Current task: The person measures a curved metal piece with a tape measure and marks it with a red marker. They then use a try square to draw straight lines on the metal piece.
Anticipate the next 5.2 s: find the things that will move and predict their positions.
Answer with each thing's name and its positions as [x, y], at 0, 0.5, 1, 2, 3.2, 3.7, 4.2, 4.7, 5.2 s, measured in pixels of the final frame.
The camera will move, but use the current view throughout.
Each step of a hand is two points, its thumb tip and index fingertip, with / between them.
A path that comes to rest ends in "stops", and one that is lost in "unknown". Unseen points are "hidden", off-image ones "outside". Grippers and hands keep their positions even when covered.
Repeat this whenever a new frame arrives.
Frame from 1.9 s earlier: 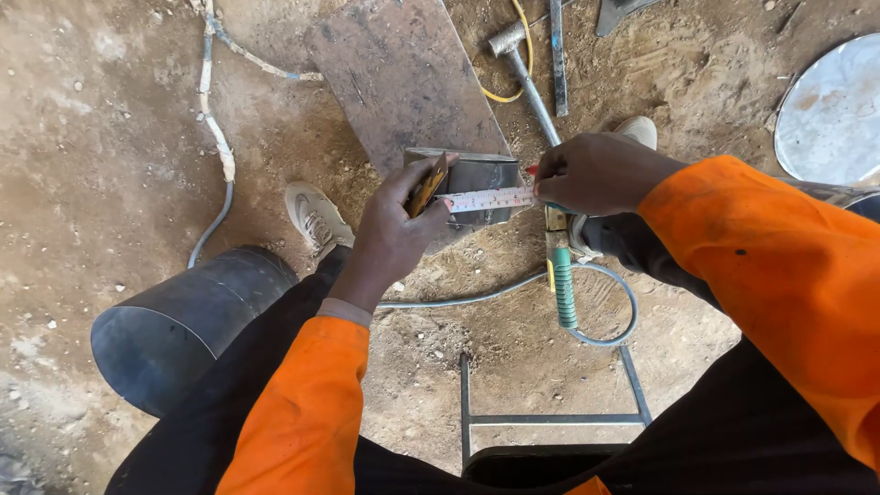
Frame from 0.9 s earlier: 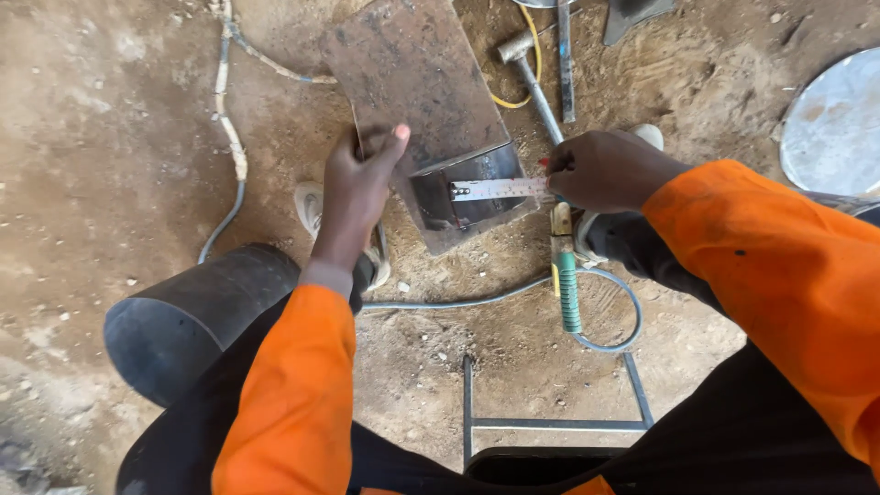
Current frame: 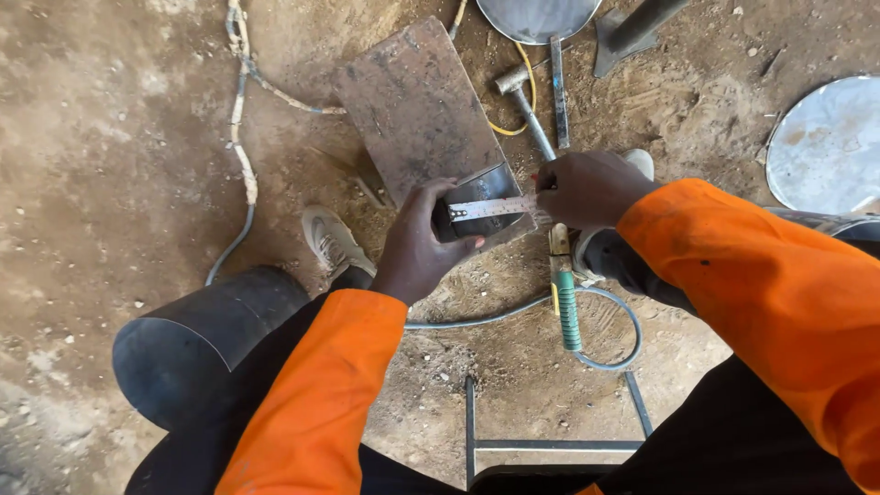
teal tape measure: [506, 206] [507, 201] [512, 204] [498, 199] [487, 201] [517, 215] [554, 195] [559, 187] [545, 183]
red marker: [538, 174] [534, 168] [537, 164] [520, 156] [517, 156] hidden hidden hidden hidden
left hand: [484, 241]/[454, 187] [473, 221]/[462, 173] [482, 226]/[474, 188] [473, 217]/[460, 205] [469, 223]/[451, 209] [486, 250]/[458, 189] [486, 238]/[467, 206] [476, 231]/[460, 225] [472, 227]/[460, 232]
right hand: [540, 197]/[540, 195] [540, 186]/[542, 183] [544, 181]/[547, 173] [523, 181]/[528, 169] [526, 182]/[534, 178] [551, 196]/[562, 207] [553, 186]/[588, 191] [545, 181]/[572, 181] [536, 174]/[574, 169]

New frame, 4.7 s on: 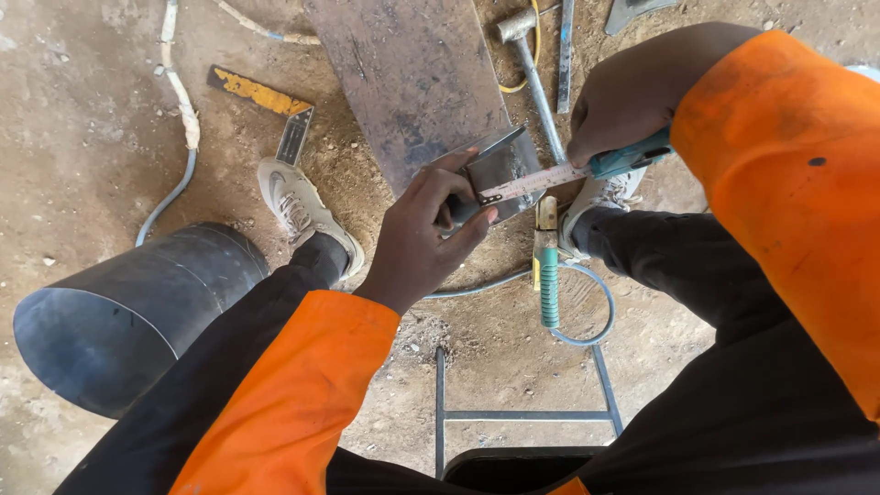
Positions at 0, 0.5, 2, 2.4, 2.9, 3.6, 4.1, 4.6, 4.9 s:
curved metal ring piece: [500, 169] [494, 168] [494, 173] [499, 173] [471, 182] [404, 140] [413, 152] [430, 167] [435, 155]
teal tape measure: [584, 168] [574, 162] [527, 178] [522, 181] [562, 178] [564, 181] [526, 203] [529, 200] [525, 176]
red marker: hidden hidden [538, 137] [535, 139] [576, 145] [572, 148] [559, 155] [546, 162] [540, 144]
left hand: [489, 215]/[468, 206] [482, 210]/[467, 214] [496, 206]/[464, 156] [481, 180]/[464, 170] [457, 241]/[443, 160] [378, 190]/[389, 176] [368, 208]/[409, 166] [411, 226]/[429, 173] [419, 203]/[428, 165]
right hand: [573, 160]/[598, 161] [562, 150]/[604, 147] [541, 163]/[553, 155] [539, 164]/[550, 165] [579, 161]/[599, 161] [575, 166]/[602, 166] [561, 172]/[595, 175] [550, 182]/[572, 179] [544, 161]/[593, 161]

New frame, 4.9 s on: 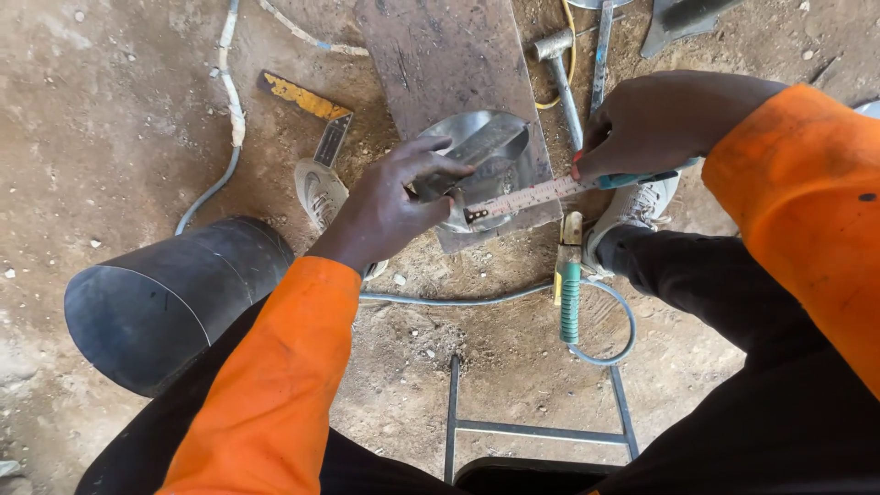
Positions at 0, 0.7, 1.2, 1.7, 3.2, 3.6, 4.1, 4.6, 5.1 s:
teal tape measure: [561, 187] [588, 185] [598, 187] [594, 183] [603, 200] [602, 201] [597, 202] [586, 201] [574, 204]
left hand: [457, 207]/[467, 171] [447, 200]/[469, 182] [478, 217]/[471, 183] [477, 211]/[467, 185] [480, 227]/[474, 192] [479, 225]/[476, 193] [475, 225]/[470, 192] [485, 224]/[461, 196] [489, 223]/[454, 211]
right hand: [581, 173]/[630, 176] [573, 175]/[608, 180] [576, 180]/[606, 188] [565, 174]/[592, 174] [558, 203]/[600, 195] [555, 203]/[585, 188] [551, 204]/[588, 196] [545, 202]/[576, 198] [537, 203]/[557, 196]

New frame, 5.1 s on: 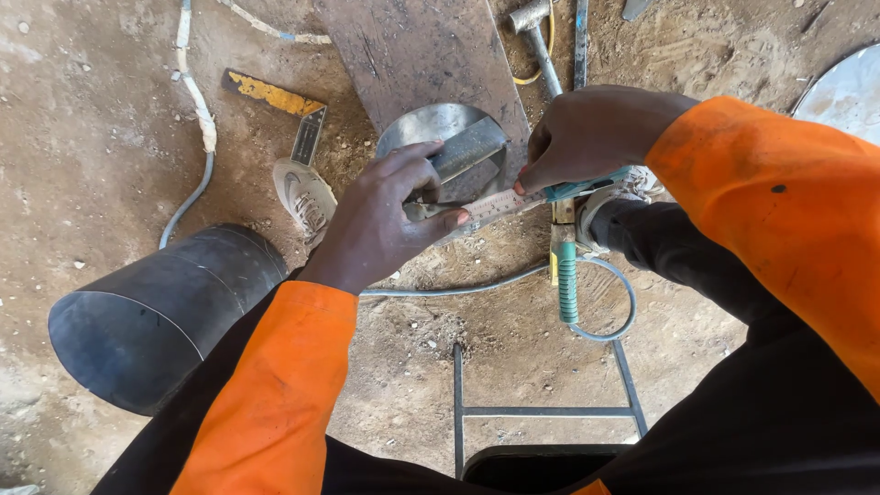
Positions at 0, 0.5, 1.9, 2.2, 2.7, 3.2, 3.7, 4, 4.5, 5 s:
curved metal ring piece: [451, 154] [452, 155] [423, 167] [419, 163] [431, 161] [440, 156] [436, 139] stops
teal tape measure: [557, 190] [505, 206] [502, 152] [497, 152] [498, 150] [493, 143] [485, 144] stops
red marker: hidden hidden [461, 110] [454, 122] [460, 118] [458, 111] [455, 110] [451, 110] [453, 103] [480, 91]
left hand: [469, 219]/[431, 208] [479, 225]/[431, 212] [433, 207]/[389, 199] [427, 207]/[384, 196] [439, 200]/[426, 130] [459, 184]/[444, 153] [460, 173]/[433, 157] [455, 171]/[432, 162] [449, 169]/[438, 160] [444, 167]/[442, 150]
right hand: [519, 191]/[540, 181] [516, 189]/[541, 187] [479, 171]/[455, 133] [476, 166]/[463, 152] [481, 168]/[468, 157] [474, 160]/[470, 146] [462, 163]/[455, 144] [457, 165]/[449, 145] [460, 165]/[450, 145] [474, 165]/[469, 107]

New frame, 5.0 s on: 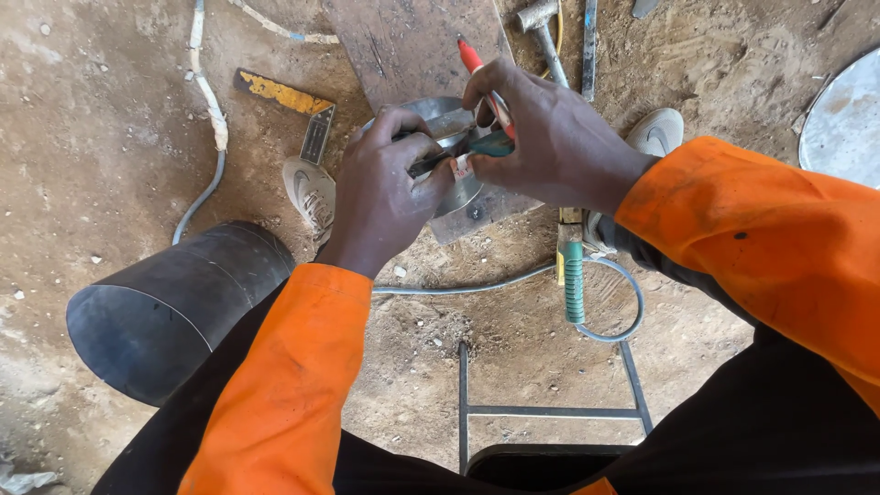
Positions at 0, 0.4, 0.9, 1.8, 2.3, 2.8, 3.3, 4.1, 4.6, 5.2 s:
curved metal ring piece: [445, 138] [442, 138] [437, 139] [439, 163] [440, 161] [443, 163] [441, 164] [431, 164] [421, 132] [418, 108]
teal tape measure: [492, 143] [489, 139] [481, 138] [474, 137] [495, 128] [495, 129] [493, 126] [460, 125] [502, 116] [627, 24]
red marker: [488, 89] [486, 88] [480, 89] [498, 80] [470, 113] [469, 113] [467, 111] [458, 92] [506, 87] outside
left hand: [452, 165]/[450, 148] [450, 163]/[444, 147] [447, 158]/[446, 139] [438, 143]/[429, 146] [441, 143]/[428, 146] [441, 142]/[427, 147] [438, 142]/[427, 151] [430, 139]/[424, 129] [395, 131]/[395, 96] [393, 130]/[386, 88]
right hand: [482, 163]/[477, 106] [473, 153]/[473, 108] [451, 161]/[462, 94] [477, 77]/[468, 104] [442, 130]/[443, 126] [442, 126]/[442, 126] [443, 125]/[442, 123] [452, 169]/[436, 97] [518, 146]/[490, 87] [604, 78]/outside

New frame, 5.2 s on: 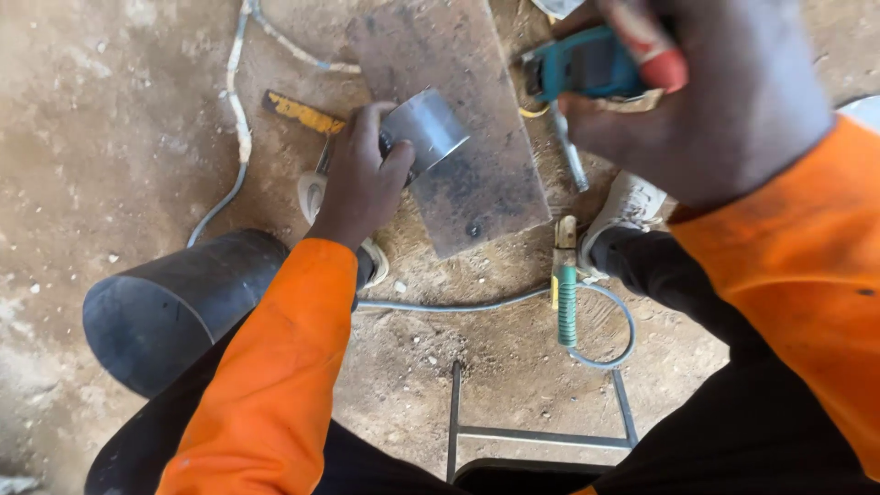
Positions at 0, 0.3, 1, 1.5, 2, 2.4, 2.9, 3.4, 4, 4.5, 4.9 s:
curved metal ring piece: [424, 132] [428, 130] [483, 166] [465, 162] [446, 169] [446, 169] [446, 169] [446, 169] [446, 169] [428, 163] [405, 157]
teal tape measure: [588, 66] [573, 54] [421, 45] [430, 29] stops
red marker: [643, 39] [607, 15] outside outside [495, 93] [512, 88] [513, 89] [508, 86] [493, 97] [470, 59] [455, 92]
yellow try square: [311, 118] [311, 118] [311, 118] [311, 118] [311, 118] [314, 115] [332, 123] [286, 46] [458, 187] [461, 188] [430, 189]
left hand: [399, 147]/[396, 112] [450, 166]/[392, 99] [469, 204]/[441, 139] [473, 211]/[421, 122] [349, 156]/[326, 153] [359, 154]/[329, 141] [355, 160]/[336, 147] [331, 110]/[314, 86] [456, 271]/[451, 225] [453, 197]/[416, 149] [438, 174]/[400, 142]
right hand: [573, 108]/[600, 22] [542, 88]/outside [413, 31]/outside outside [487, 141]/[466, 97] [500, 150]/[479, 103] [494, 134]/[481, 103] [506, 132]/[486, 101] [469, 129]/[465, 100] [456, 151]/[452, 105] [449, 156]/[429, 111]

